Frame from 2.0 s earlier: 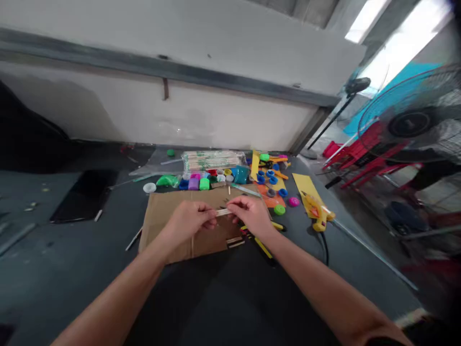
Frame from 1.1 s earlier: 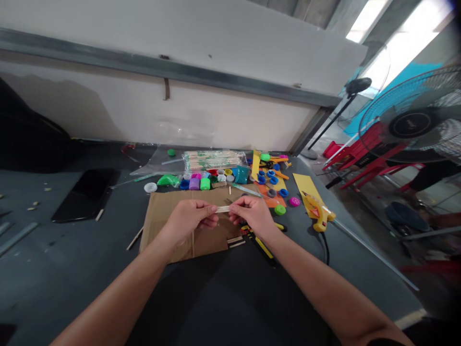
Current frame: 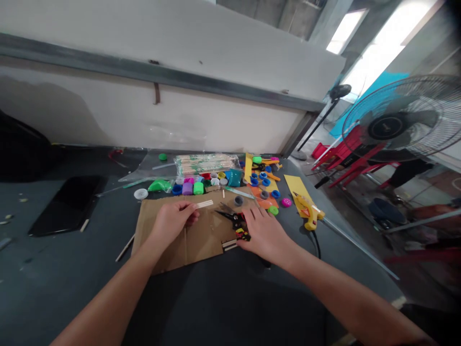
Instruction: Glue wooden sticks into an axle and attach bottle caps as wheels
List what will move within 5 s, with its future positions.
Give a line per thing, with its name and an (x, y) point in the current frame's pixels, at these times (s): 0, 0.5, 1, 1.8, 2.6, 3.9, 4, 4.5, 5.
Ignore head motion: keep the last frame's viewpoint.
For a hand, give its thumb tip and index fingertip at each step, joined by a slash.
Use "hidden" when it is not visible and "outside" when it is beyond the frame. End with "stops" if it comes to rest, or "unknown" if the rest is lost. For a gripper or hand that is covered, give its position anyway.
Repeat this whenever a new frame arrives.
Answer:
short wooden stick: (204, 203) (204, 202) (204, 204) (209, 211) (203, 204) (202, 202) (203, 202) (215, 204) (211, 201)
short wooden stick: (205, 206) (205, 205) (205, 206) (210, 214) stops
short wooden stick: (205, 204) (205, 203) (205, 206) (209, 212) stops
yellow and black pliers: (238, 224) (263, 201) (250, 197) (255, 205) stops
yellow hot glue gun: (308, 210) (308, 210) (308, 210) (308, 210) (308, 210) (304, 204) (302, 203) (269, 211) (252, 206)
yellow paper sheet: (297, 190) (297, 190) (297, 190) (297, 190) (297, 190) (297, 205) (280, 196) (273, 190) (271, 195)
left hand: (199, 205)/(198, 211) (199, 206)/(197, 212) (200, 207)/(199, 213) (201, 213)/(199, 220) (194, 207)/(195, 214) (193, 205)/(193, 211) (193, 205)/(194, 211) (208, 206)/(207, 215) (203, 206)/(202, 213)
right hand: (239, 238)/(242, 213) (259, 209)/(262, 198) (246, 207)/(259, 195) (214, 214)/(216, 215) (215, 214)/(213, 211) (306, 218)/(309, 222) (302, 218)/(303, 217) (277, 230)/(271, 228) (250, 222)/(245, 219)

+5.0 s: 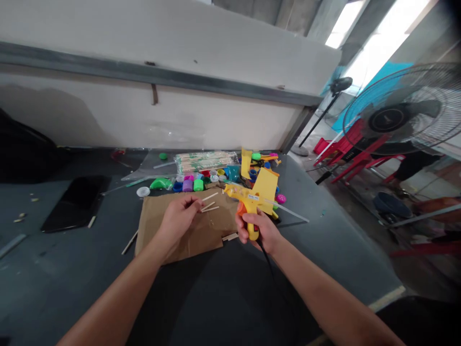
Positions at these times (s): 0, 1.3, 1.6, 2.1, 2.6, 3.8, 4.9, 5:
yellow hot glue gun: (247, 200) (238, 212) (237, 214) (236, 214) (236, 214) (241, 208) stops
right hand: (245, 214)/(241, 213) (227, 221)/(229, 228) (227, 222)/(229, 230) (226, 222)/(229, 230) (226, 223)/(230, 231) (233, 215)/(237, 225) stops

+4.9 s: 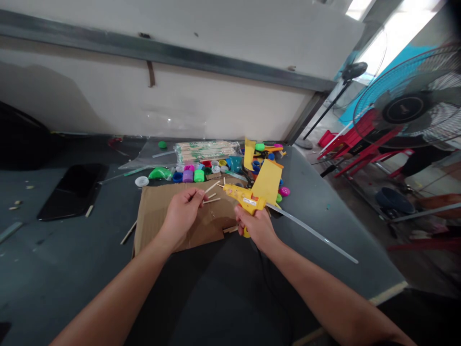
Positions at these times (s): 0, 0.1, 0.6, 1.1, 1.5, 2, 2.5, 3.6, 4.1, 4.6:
yellow hot glue gun: (245, 199) (245, 199) (243, 201) (245, 200) (245, 199) (243, 202) (246, 199) (242, 205) (239, 207) (238, 207)
right hand: (235, 206)/(238, 217) (235, 206)/(239, 217) (233, 209)/(235, 215) (235, 207)/(236, 217) (234, 207)/(236, 216) (232, 209)/(235, 218) (235, 207)/(238, 217) (229, 213)/(233, 220) (226, 216)/(230, 223) (227, 215)/(230, 222)

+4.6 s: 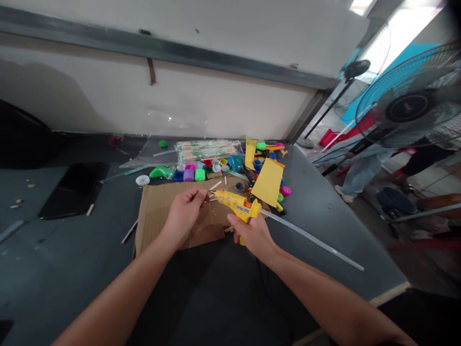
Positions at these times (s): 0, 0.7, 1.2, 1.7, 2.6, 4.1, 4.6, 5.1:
yellow hot glue gun: (240, 207) (250, 198) (301, 180) (299, 190) (288, 190) (320, 214) (316, 217) (315, 213)
yellow paper sheet: (268, 182) (269, 181) (268, 182) (268, 182) (269, 183) (298, 197) stops
right hand: (228, 215)/(232, 222) (245, 207)/(242, 209) (304, 187)/(295, 184) (301, 194)/(295, 191) (290, 190)/(287, 188) (328, 222)/(324, 221) (325, 226)/(328, 232) (325, 215)/(330, 220)

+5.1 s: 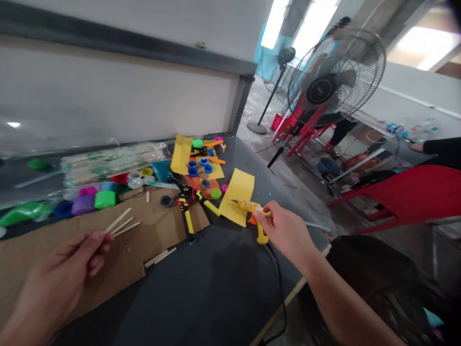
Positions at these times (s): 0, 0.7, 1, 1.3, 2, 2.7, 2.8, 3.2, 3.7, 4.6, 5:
short wooden stick: (118, 220) (75, 234) (77, 235) (91, 234) (123, 236) (128, 237) (129, 237) (131, 238) (134, 237) (126, 243) (126, 242)
short wooden stick: (127, 229) (127, 229) (123, 236) (129, 231) (137, 238) (133, 242) stops
yellow hot glue gun: (254, 211) (253, 221) stops
left hand: (110, 227)/(113, 237) (62, 248)/(75, 258) (66, 251)/(76, 260) (74, 251)/(89, 259) (109, 253)/(125, 256) (116, 256)/(131, 261) (116, 256)/(132, 258) (117, 256)/(134, 258) (120, 257)/(133, 264) (115, 257)/(123, 270) (112, 258)/(123, 267)
right hand: (259, 213)/(266, 216) (129, 233)/(134, 234) (128, 233)/(134, 234) (134, 237)/(131, 235) (137, 231)/(146, 224) (133, 234)/(144, 230) (134, 234)/(145, 230) (134, 235)/(144, 230) (133, 235)/(140, 218) (133, 236)/(137, 224) (135, 234)/(138, 226)

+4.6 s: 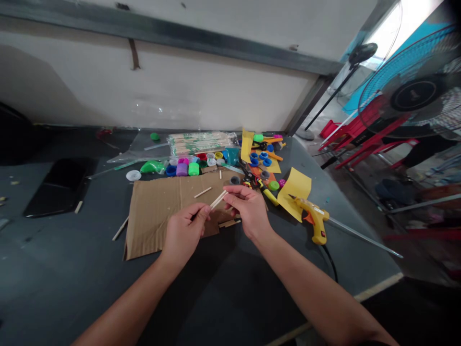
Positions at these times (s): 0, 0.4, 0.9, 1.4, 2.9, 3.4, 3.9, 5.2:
short wooden stick: (219, 201) (217, 201) (216, 203) (213, 204) (213, 204) (209, 204) stops
left hand: (209, 207)/(210, 218) (208, 207)/(210, 216) (205, 206)/(207, 212) (205, 205)/(202, 214) (199, 212)/(206, 212) (194, 207)/(201, 196) (191, 208)/(202, 202) (195, 205)/(200, 196)
right hand: (225, 195)/(224, 188) (225, 194)/(224, 189) (224, 196)/(224, 193) (222, 198)/(225, 194) (222, 199)/(224, 198) (220, 201)/(221, 199) stops

